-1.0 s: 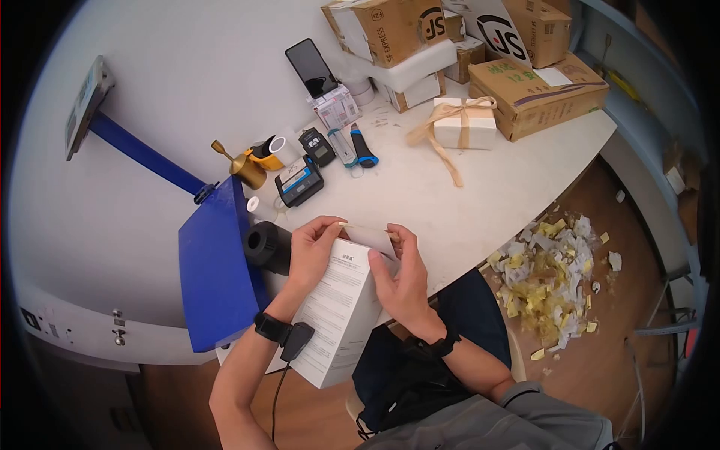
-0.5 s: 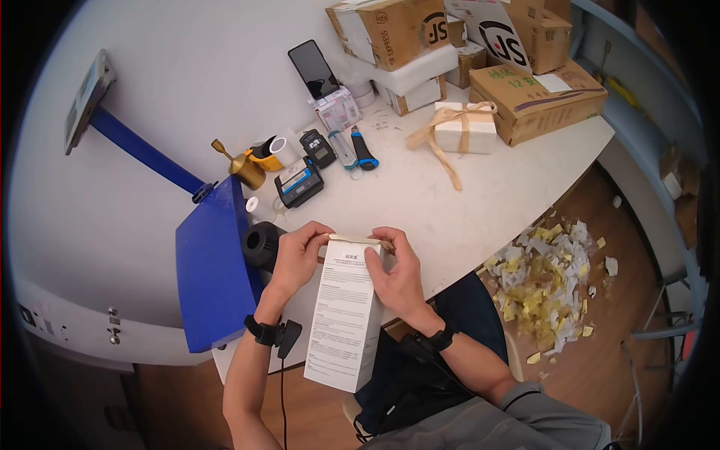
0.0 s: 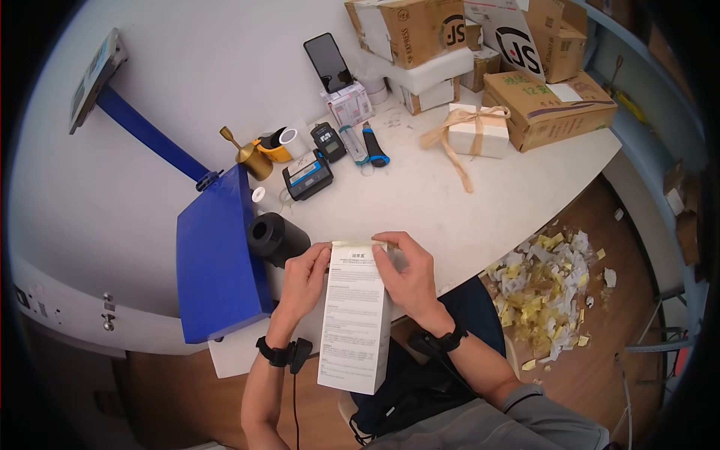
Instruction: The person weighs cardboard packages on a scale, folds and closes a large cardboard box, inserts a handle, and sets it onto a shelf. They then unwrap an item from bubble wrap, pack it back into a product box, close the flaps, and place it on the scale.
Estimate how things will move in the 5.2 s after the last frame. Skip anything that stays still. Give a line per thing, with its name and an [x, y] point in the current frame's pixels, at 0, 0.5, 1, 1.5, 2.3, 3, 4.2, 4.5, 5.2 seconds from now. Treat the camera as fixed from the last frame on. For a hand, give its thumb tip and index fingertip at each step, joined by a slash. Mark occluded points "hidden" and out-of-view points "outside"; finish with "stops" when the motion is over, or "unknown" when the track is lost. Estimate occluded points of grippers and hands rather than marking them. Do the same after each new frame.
tall white product box: [356, 314] [354, 314] [352, 315] [352, 316] [346, 301] [286, 272] [190, 238] stops
left hand: [329, 253]/[335, 244] [348, 264]/[348, 243] [342, 261]/[337, 243] [375, 284]/[342, 242] [347, 286]/[313, 221] [279, 295]/[277, 262] [170, 244]/[183, 246] [160, 237]/[158, 244] [194, 227]/[166, 219]
right hand: [378, 249]/[380, 238] [380, 263]/[384, 237] [377, 296]/[392, 247] [373, 297]/[389, 252] [421, 278]/[425, 241] [351, 372]/[342, 286] [412, 241]/[417, 202] [417, 237]/[421, 201] [417, 236]/[421, 201]

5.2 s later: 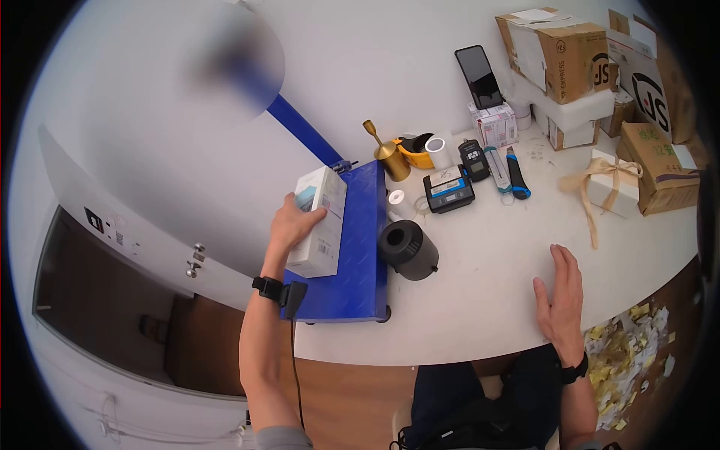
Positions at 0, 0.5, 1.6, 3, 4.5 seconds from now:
tall white product box: [316, 222] [318, 221] [319, 221] [346, 158] [524, 119]
left hand: [321, 214]/[289, 197] [330, 214]/[299, 199] [328, 207]/[283, 192] [348, 159]/[306, 127] [524, 152]/[488, 110]

